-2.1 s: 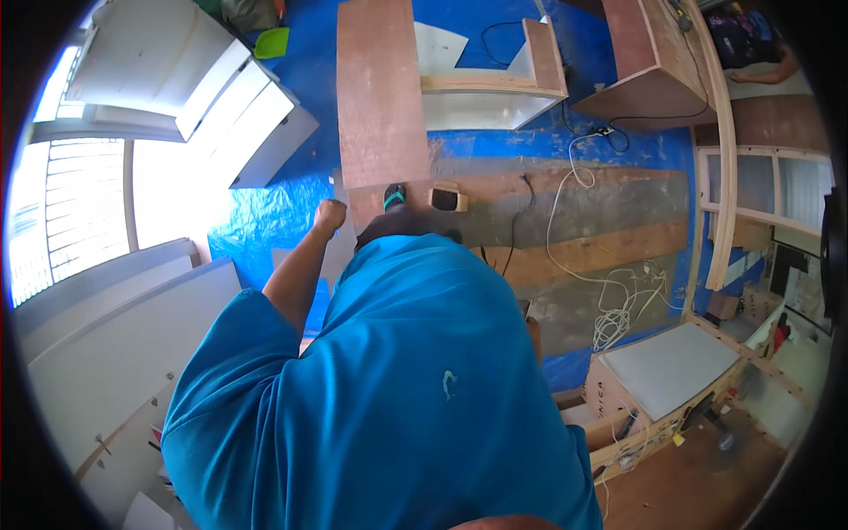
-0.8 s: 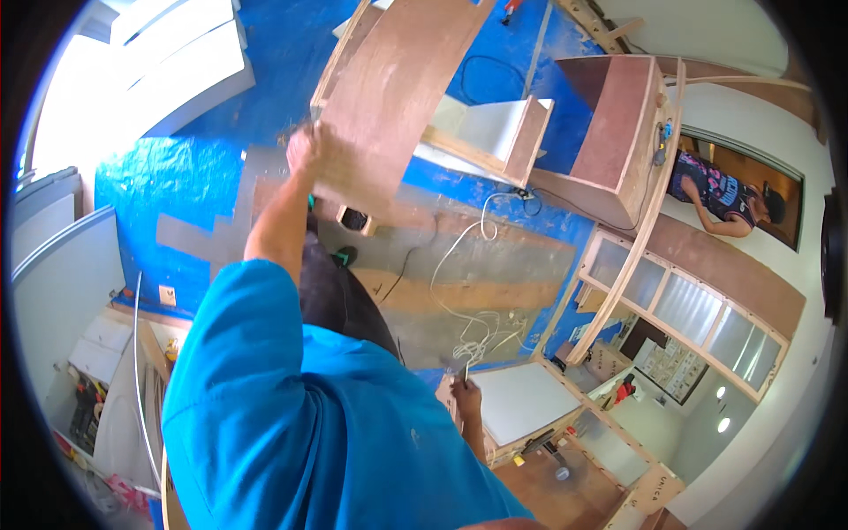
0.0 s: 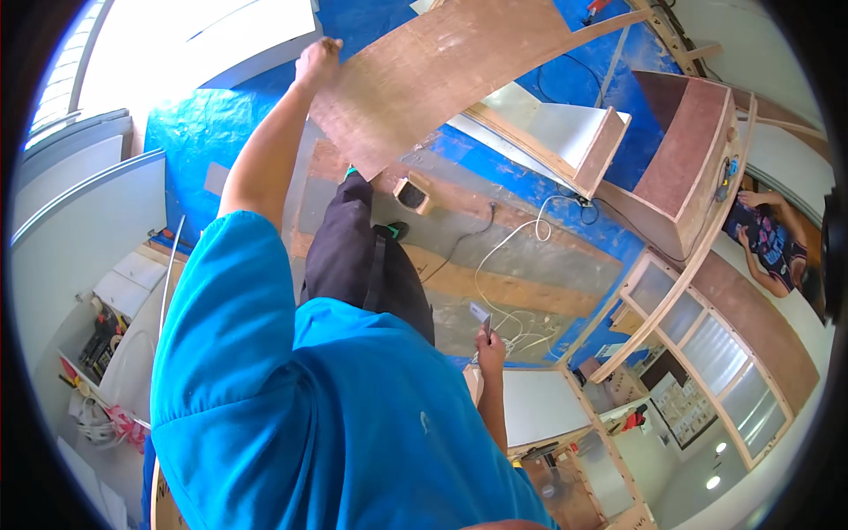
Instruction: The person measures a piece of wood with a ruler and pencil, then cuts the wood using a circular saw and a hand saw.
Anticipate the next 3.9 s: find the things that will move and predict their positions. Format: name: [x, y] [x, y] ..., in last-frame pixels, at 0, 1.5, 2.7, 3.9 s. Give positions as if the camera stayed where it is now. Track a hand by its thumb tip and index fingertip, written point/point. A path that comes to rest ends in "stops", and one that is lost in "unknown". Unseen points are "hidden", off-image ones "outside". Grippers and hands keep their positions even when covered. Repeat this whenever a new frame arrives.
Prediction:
plywood board with narrow tail: [431, 73] [466, 55] stops
small metal try square: [484, 319] hidden [242, 436] hidden
left hand: [338, 42]/[333, 45] [387, 200]/[385, 194] [306, 452]/[308, 450] [289, 311]/[282, 308]
right hand: [480, 331]/[479, 332] [376, 366]/[367, 358] [246, 434]/[240, 430] [405, 460]/[407, 460]

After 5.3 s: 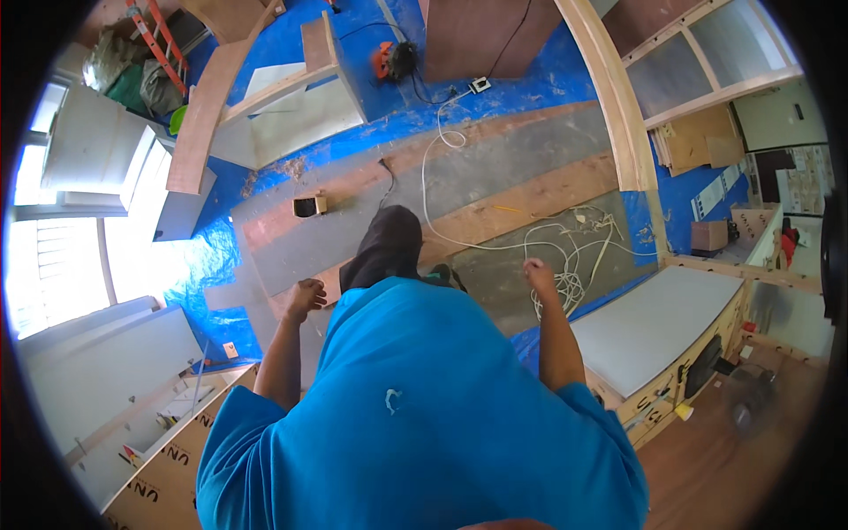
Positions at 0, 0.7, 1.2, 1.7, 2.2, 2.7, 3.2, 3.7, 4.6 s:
orange circular saw: [394, 61] [394, 61] [394, 61] [394, 61] [394, 61] [394, 61] [379, 77] [384, 52] [363, 12]
left hand: [320, 282]/[324, 286] [328, 141]/[332, 147] [330, 195]/[332, 200] [358, 115]/[362, 123] [358, 89]/[360, 96] [378, 64]/[369, 64] [366, 81]/[363, 80] [385, 45]/[376, 53] [376, 23]/[364, 28]
right hand: [526, 263]/[524, 265] [497, 181]/[498, 185] [498, 148]/[497, 153] [497, 62]/[495, 65] outside outside outside outside outside/[433, 3]

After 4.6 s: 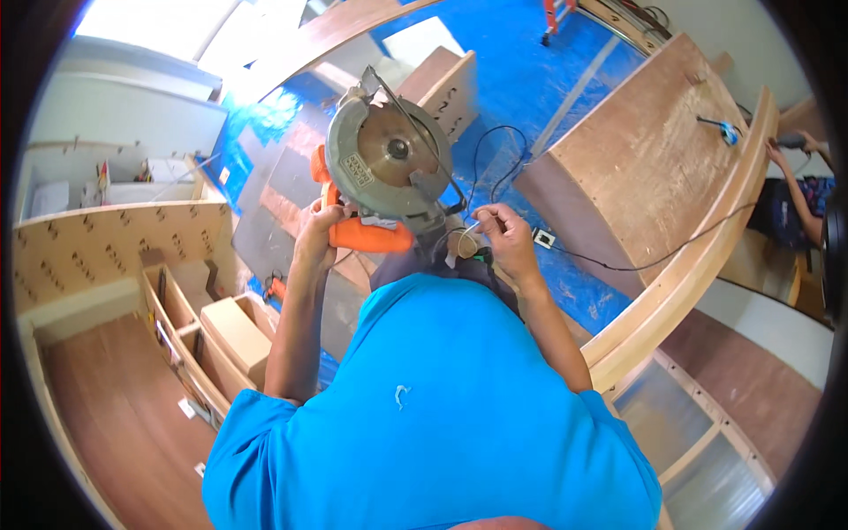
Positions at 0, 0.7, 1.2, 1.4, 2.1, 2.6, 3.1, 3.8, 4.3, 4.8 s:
orange circular saw: [382, 166] [317, 195] [275, 181] [260, 177] [232, 141] [251, 99] [249, 88] [260, 99] stops
left hand: [342, 211]/[347, 194] [308, 225]/[309, 214] [263, 201]/[265, 191] [247, 194]/[250, 183] [223, 146]/[228, 139] [238, 110]/[238, 105] [239, 101]/[238, 98] [250, 112]/[248, 107] stops
right hand: [478, 214]/[475, 214] [364, 227]/[362, 212] [310, 202]/[317, 196] [294, 189]/[303, 158] [254, 157]/[260, 126] [265, 101]/[267, 94] [263, 70]/[267, 70] [274, 88]/[275, 88] [295, 71]/[295, 61] [309, 52]/[313, 35]

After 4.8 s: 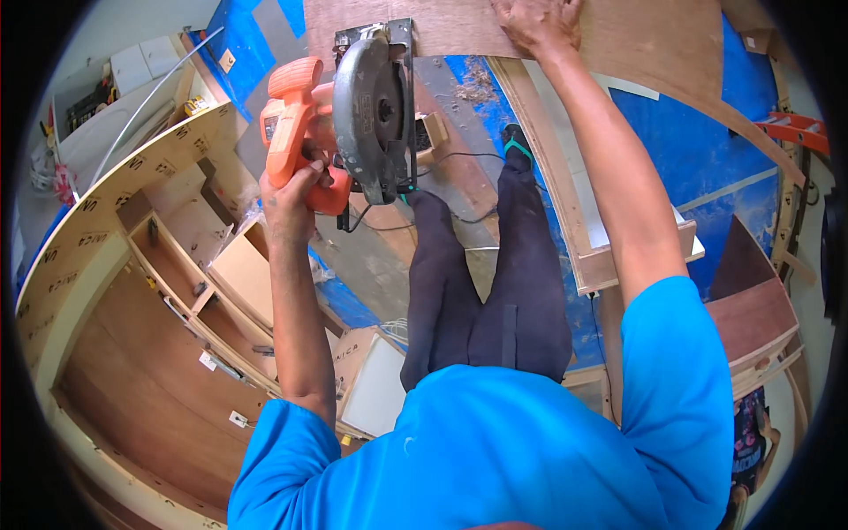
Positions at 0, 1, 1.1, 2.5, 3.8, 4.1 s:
orange circular saw: [347, 122] [331, 175] [340, 183] [528, 361] [606, 239] [579, 250]
left hand: [315, 166]/[314, 143] [299, 218]/[295, 190] [302, 231]/[297, 203] [510, 331]/[521, 320] [572, 228]/[576, 223] [507, 293]/[506, 288]
right hand: outside outside outside [670, 383]/[678, 380] [673, 386]/[686, 387] [669, 357]/[682, 358]

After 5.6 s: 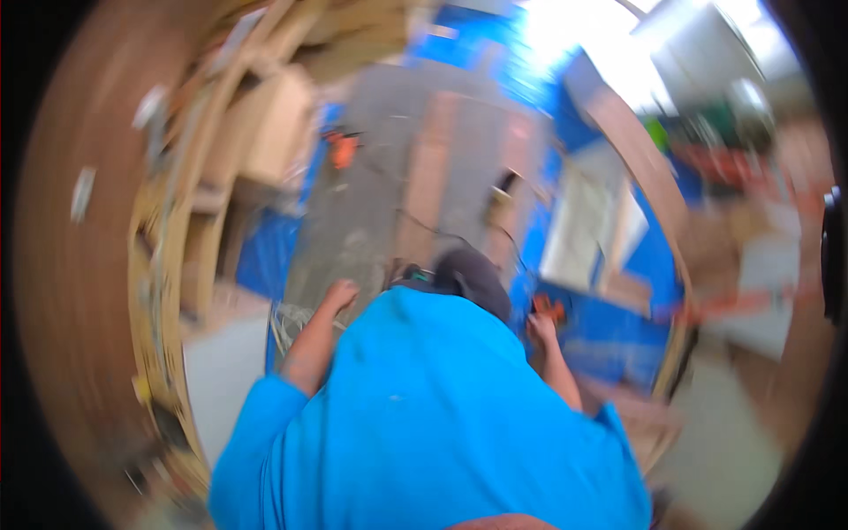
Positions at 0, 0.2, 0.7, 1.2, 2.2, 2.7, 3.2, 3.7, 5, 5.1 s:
hand saw with orange handle: hidden hidden [171, 84] [171, 84] [167, 85] [361, 51] [388, 58] [462, 34] [492, 23] [492, 27]
left hand: [358, 290]/[356, 295] [333, 292]/[332, 293] [272, 202]/[272, 203] [167, 105]/[162, 99] [176, 77]/[169, 73] [317, 76]/[314, 68] [374, 56]/[373, 56] [439, 19]/[439, 19] [477, 11]/[474, 12] [476, 13]/[474, 14]
right hand: [526, 315]/[525, 322] [477, 314]/[478, 315] [473, 191]/[471, 196] [461, 182]/[460, 186] [426, 230]/[427, 235] [491, 206]/[490, 211] [483, 193]/[479, 197] [560, 171]/[548, 174] [632, 161]/[626, 163] [637, 149]/[631, 151]

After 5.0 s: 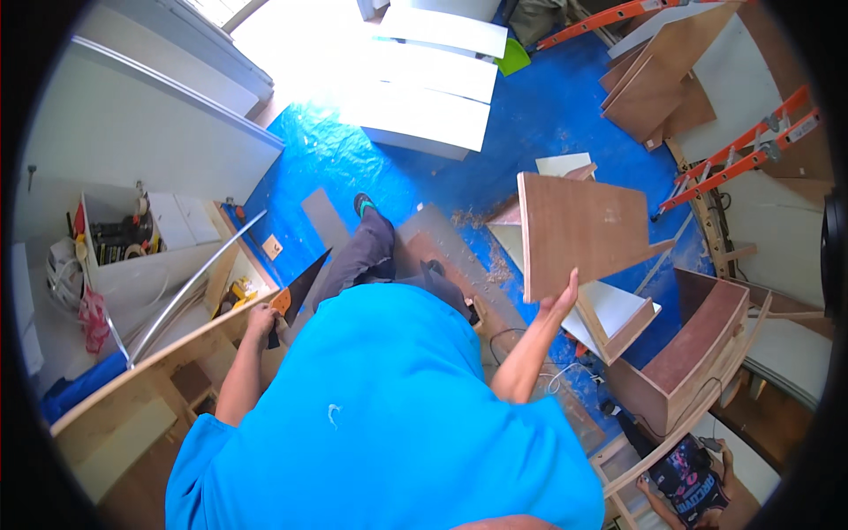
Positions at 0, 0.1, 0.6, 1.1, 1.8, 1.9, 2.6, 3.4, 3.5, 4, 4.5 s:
plywood board with narrow tail: [586, 232] [592, 231] [491, 93] [395, 52] [385, 74] [384, 77] [382, 79] [372, 95] stops
hand saw with orange handle: [298, 289] [301, 277] [263, 202] [235, 272] [254, 208] [259, 190] [289, 135] [271, 146] [267, 130] [319, 90] [322, 83]
left hand: [280, 313]/[279, 311] [279, 298]/[279, 296] [247, 224]/[245, 222] [225, 284]/[221, 281] [233, 228]/[231, 226] [240, 211]/[239, 209] [291, 153]/[284, 151] [282, 156]/[271, 158] [275, 143]/[263, 144] [318, 107]/[311, 104] [321, 106]/[315, 102]
right hand: [578, 269]/[571, 256] [576, 271]/[569, 256] [488, 120]/[490, 119] [391, 61]/[393, 58] [337, 106]/[335, 121] [350, 114]/[353, 123] [401, 62]/[412, 43] [376, 79]/[385, 66] [361, 75]/[367, 63] [351, 75]/[349, 67] [352, 74]/[350, 69]

